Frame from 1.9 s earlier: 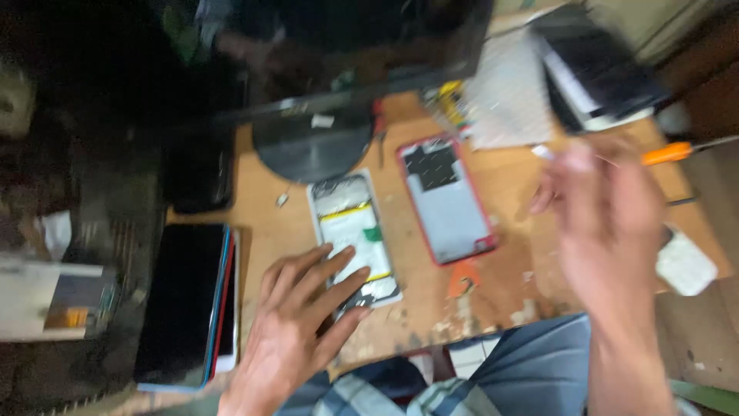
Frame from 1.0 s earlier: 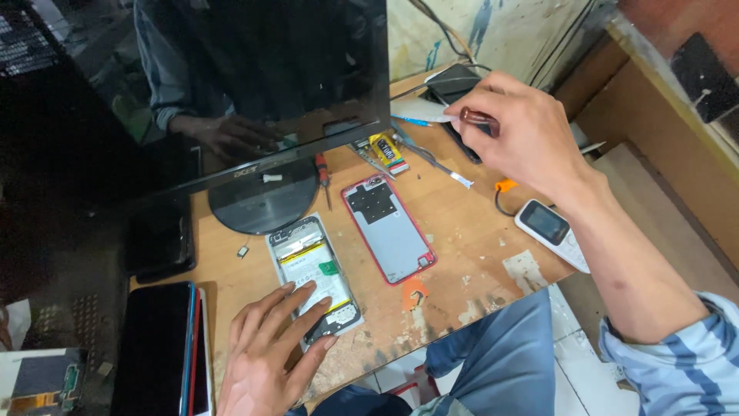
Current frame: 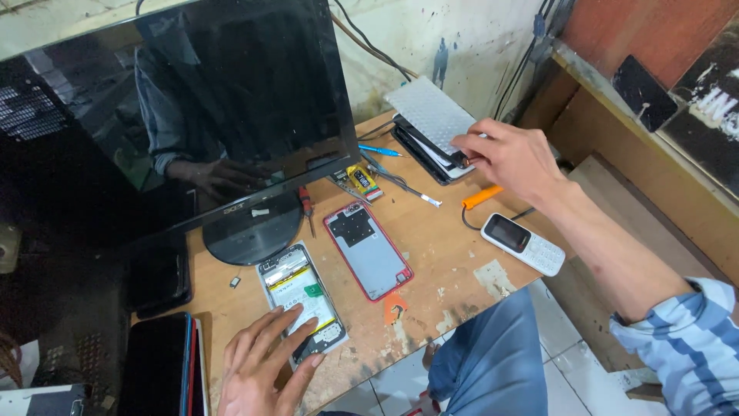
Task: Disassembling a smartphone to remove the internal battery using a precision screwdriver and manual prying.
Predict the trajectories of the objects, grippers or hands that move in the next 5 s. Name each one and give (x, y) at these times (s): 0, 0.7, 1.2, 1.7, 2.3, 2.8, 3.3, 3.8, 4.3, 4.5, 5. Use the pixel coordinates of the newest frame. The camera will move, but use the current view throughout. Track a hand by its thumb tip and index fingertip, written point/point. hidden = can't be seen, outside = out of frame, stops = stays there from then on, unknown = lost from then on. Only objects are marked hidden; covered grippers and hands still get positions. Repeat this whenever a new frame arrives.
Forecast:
copper precision screwdriver: (464, 156) (418, 174) (403, 170) (376, 173) (417, 145) (418, 177) (425, 180) (397, 340) (376, 303) (374, 316) (368, 319)
metal pry spudger: (406, 187) (406, 187) (390, 164) (404, 176) (420, 190) (421, 186) (422, 181) (360, 320) (376, 307) (379, 321) (372, 325)
left hand: (318, 356)/(313, 319) (319, 360)/(312, 321) (318, 359)/(313, 321) (316, 360)/(313, 322) (317, 358)/(313, 324) (318, 359)/(313, 321) (318, 361)/(313, 321) (312, 311)/(315, 281) (338, 334)/(336, 304) (325, 356)/(317, 322) (318, 351)/(315, 323)
right hand: (473, 151)/(458, 144) (430, 169)/(435, 181) (406, 180)/(411, 171) (386, 169)/(376, 180) (425, 151)/(425, 158) (423, 185)/(437, 190) (424, 195)/(431, 196) (394, 360)/(389, 357) (373, 306)/(361, 310) (369, 323)/(376, 329) (355, 332)/(363, 335)

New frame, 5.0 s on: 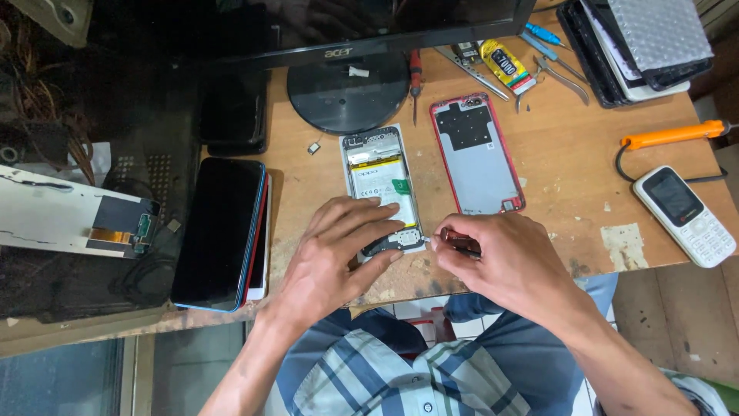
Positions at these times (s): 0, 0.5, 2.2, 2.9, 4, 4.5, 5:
copper precision screwdriver: (455, 239) (447, 238) (482, 213) (412, 211) (386, 216) (401, 221) (394, 217)
metal pry spudger: (464, 248) (459, 246) (500, 255) (575, 136) stops
left hand: (400, 256)/(401, 225) (406, 254)/(403, 222) (372, 242)/(383, 210) (358, 237)/(381, 217) (378, 244)/(391, 227) (395, 253)/(379, 244) (399, 259)/(389, 228)
right hand: (437, 248)/(442, 253) (433, 246)/(433, 254) (512, 217)/(498, 220) (390, 221)/(400, 226) (366, 235)/(382, 222) (394, 247)/(384, 231) (384, 244)/(373, 227)

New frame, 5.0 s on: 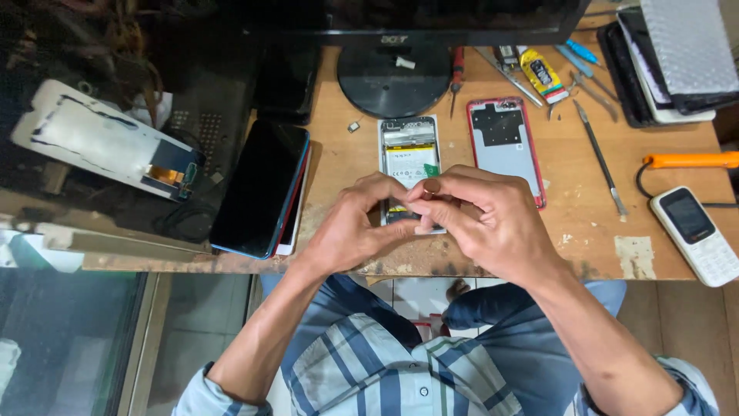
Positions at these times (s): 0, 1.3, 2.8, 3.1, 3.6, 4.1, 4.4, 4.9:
left hand: (425, 231)/(418, 204) (417, 212)/(434, 202) (411, 231)/(423, 213) (419, 221)/(416, 213) (427, 230)/(431, 213) (424, 222)/(416, 212) (415, 226)/(422, 224) (420, 230)/(412, 203)
right hand: (417, 210)/(408, 195) (424, 206)/(411, 172) (399, 212)/(415, 204) (438, 219)/(424, 216) (433, 213)/(425, 187) (396, 213)/(414, 158) (459, 227)/(402, 213) (433, 225)/(390, 201)

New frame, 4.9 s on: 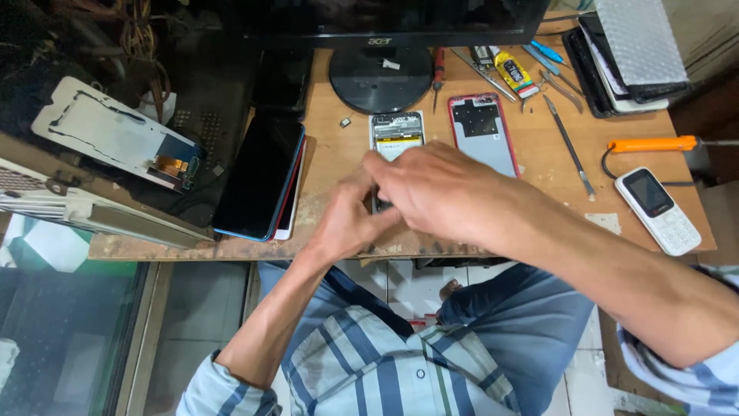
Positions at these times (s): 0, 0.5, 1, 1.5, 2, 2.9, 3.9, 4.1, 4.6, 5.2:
copper precision screwdriver: hidden hidden hidden hidden hidden hidden (460, 179) (464, 182) (493, 187) (487, 204)
left hand: (411, 210)/(402, 187) (421, 205)/(404, 191) (417, 205)/(400, 197) (407, 203)/(412, 196) (410, 221)/(405, 180) (399, 212)/(397, 202) (410, 207)/(395, 206) (407, 205)/(395, 205) (402, 195)/(392, 193) (404, 217)/(396, 206)
right hand: (421, 202)/(382, 184) (425, 188)/(394, 140) (377, 179)/(402, 163) (421, 199)/(403, 184) (421, 201)/(400, 186) (423, 189)/(420, 201) (462, 179)/(460, 172) (464, 185)/(466, 176) (496, 187)/(494, 181) (491, 209)/(490, 201)

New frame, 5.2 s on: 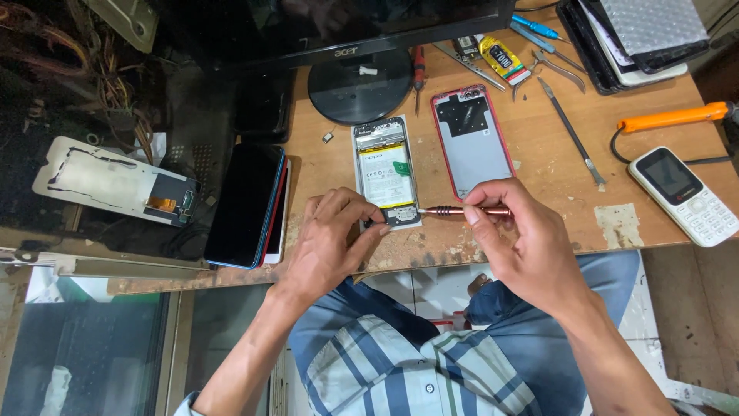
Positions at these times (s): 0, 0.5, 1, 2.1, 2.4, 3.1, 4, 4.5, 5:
copper precision screwdriver: (468, 210) (473, 203) (566, 166) (407, 207) (392, 207) hidden hidden hidden hidden
left hand: (385, 231)/(377, 219) (385, 223)/(377, 218) (483, 191)/(473, 187) (373, 232)/(386, 216) (374, 233)/(393, 218) (378, 230)/(395, 220) (374, 233)/(393, 220) (390, 212)/(397, 213) (387, 213)/(398, 206)
right hand: (472, 216)/(471, 206) (485, 209)/(487, 196) (580, 166)/(587, 157) (414, 197)/(403, 183) (397, 193)/(388, 187) (392, 197)/(391, 191) (381, 212)/(391, 206) (367, 194)/(398, 183) (399, 207)/(380, 202)

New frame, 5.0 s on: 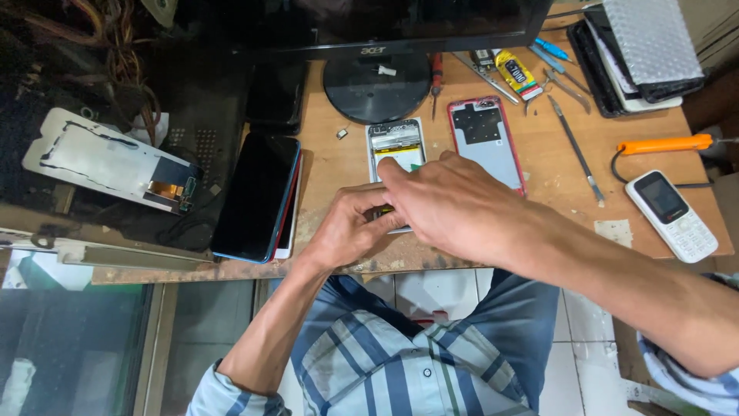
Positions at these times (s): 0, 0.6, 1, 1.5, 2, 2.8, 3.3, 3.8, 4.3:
copper precision screwdriver: hidden hidden hidden hidden hidden hidden hidden (401, 192) (426, 209)
left hand: (409, 215)/(418, 209) (400, 222)/(427, 206) (415, 224)/(431, 214) (424, 220)/(404, 215) (411, 230)/(420, 220) (419, 222)/(417, 222) (407, 227)/(419, 213) (415, 223)/(422, 216) (412, 236)/(415, 215)
right hand: (426, 211)/(406, 204) (394, 221)/(419, 195) (430, 216)/(419, 214) (410, 206)/(417, 211) (408, 208)/(419, 210) (401, 204)/(418, 211) (412, 213)/(416, 217) (408, 206)/(407, 197) (424, 206)/(414, 182)

